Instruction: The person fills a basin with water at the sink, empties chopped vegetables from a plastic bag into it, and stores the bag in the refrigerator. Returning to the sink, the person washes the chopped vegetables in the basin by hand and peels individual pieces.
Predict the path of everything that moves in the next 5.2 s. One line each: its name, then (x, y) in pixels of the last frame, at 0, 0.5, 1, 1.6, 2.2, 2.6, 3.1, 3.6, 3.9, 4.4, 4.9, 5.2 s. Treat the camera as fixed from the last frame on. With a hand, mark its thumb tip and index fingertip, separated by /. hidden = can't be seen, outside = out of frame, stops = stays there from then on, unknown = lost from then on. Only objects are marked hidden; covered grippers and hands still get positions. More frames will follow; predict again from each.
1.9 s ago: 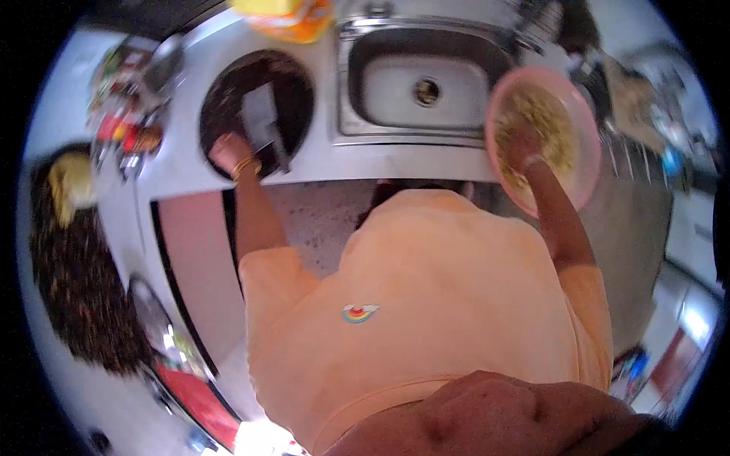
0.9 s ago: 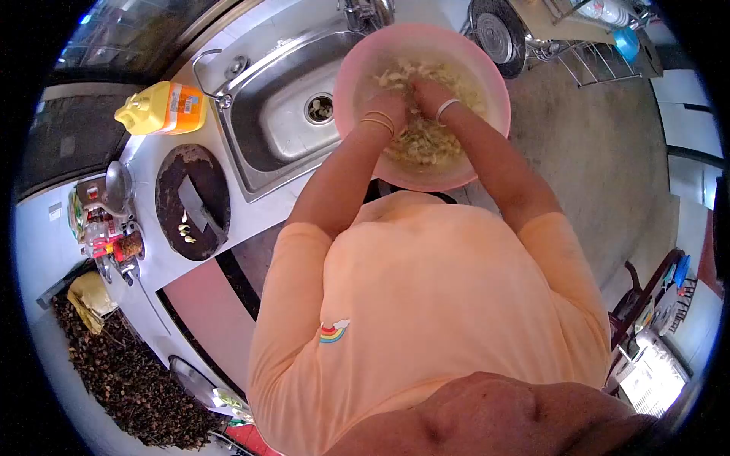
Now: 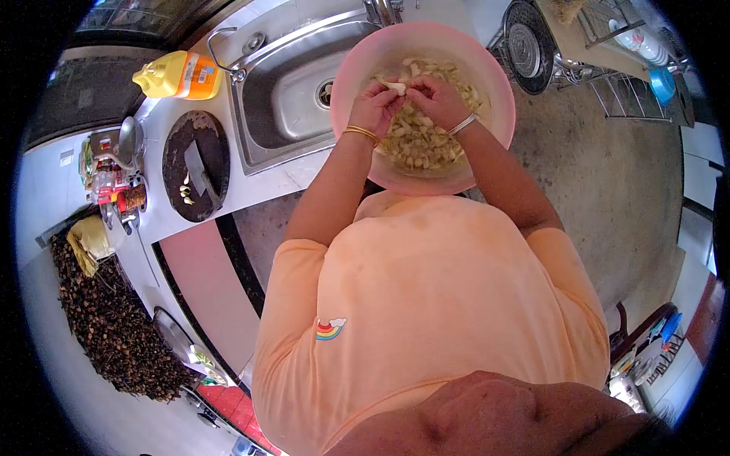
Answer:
garlic clove: (396, 88) (405, 91) (403, 86) (383, 104) hidden hidden hidden hidden hidden hidden hidden hidden
garlic clove: hidden hidden hidden hidden (399, 95) (401, 102) (399, 103) (399, 101) (397, 93) (371, 91) hidden hidden
left hand: (393, 88)/(396, 82) (405, 92)/(405, 87) (394, 86)/(395, 81) (386, 86)/(388, 88) (394, 86)/(395, 94) (402, 90)/(398, 97) (400, 92)/(395, 103) (398, 91)/(395, 100) (392, 83)/(392, 94) (366, 82)/(371, 84) (398, 91)/(397, 93) (394, 89)/(397, 91)
right hand: (409, 94)/(408, 88) (410, 94)/(413, 88) (409, 89)/(412, 90) (417, 114)/(416, 103) (405, 102)/(400, 89) (405, 104)/(403, 95) (402, 111)/(407, 102) (404, 111)/(408, 111) (409, 101)/(412, 97) (412, 114)/(406, 107) (411, 88)/(411, 92) (412, 85)/(403, 89)

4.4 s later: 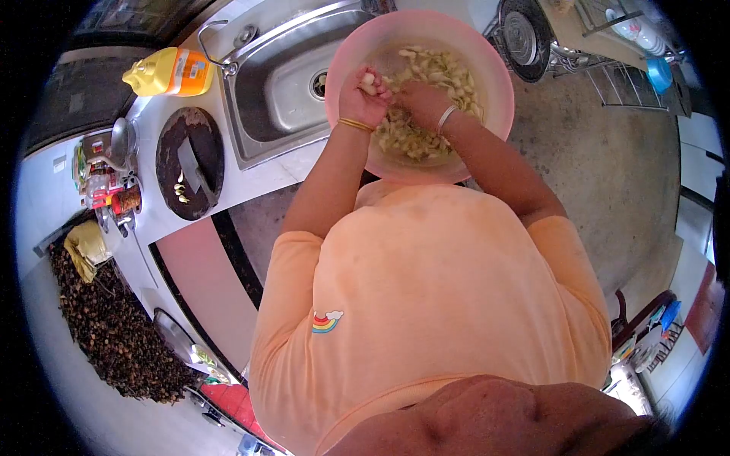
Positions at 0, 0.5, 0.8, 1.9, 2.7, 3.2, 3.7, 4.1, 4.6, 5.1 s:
garlic clove: hidden (416, 83) (406, 76) (401, 83) (397, 85) (400, 85) (401, 81) (398, 81) (401, 78) (396, 76)
left hand: (363, 70)/(369, 72) (396, 78)/(395, 81) (392, 76)/(395, 78) (395, 79)/(392, 82) (393, 81)/(391, 84) (397, 84)/(394, 85) (395, 83)/(394, 81) (401, 85)/(400, 82) (398, 81)/(397, 79) (397, 83)/(396, 74)
right hand: (411, 102)/(404, 94) (410, 75)/(409, 80) (411, 71)/(401, 76) (406, 82)/(406, 87) (399, 89)/(400, 86) (400, 84)/(397, 88) (409, 88)/(401, 83) (403, 81)/(400, 78) (408, 82)/(404, 79) (410, 79)/(408, 74)

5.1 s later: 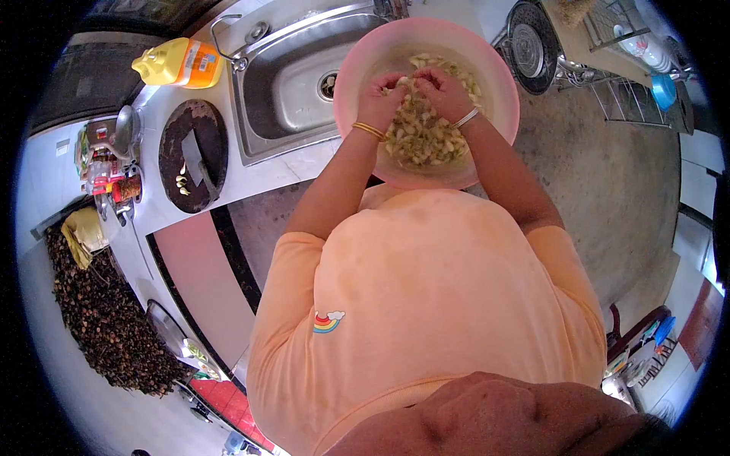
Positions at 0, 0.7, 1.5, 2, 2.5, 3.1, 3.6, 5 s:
garlic clove: (404, 81) (401, 74) (389, 74) hidden hidden hidden hidden hidden
left hand: (405, 88)/(404, 79) (402, 82)/(401, 72) (373, 69)/(390, 65) (384, 74)/(391, 77) (400, 79)/(399, 84) (398, 80)/(396, 87) (402, 80)/(403, 90) (404, 83)/(401, 86)
right hand: (418, 84)/(416, 79) (414, 86)/(416, 87) (408, 103)/(407, 99) (412, 84)/(412, 83) (413, 84)/(406, 81) (411, 87)/(410, 85) (410, 97)/(410, 95) (416, 76)/(408, 76)

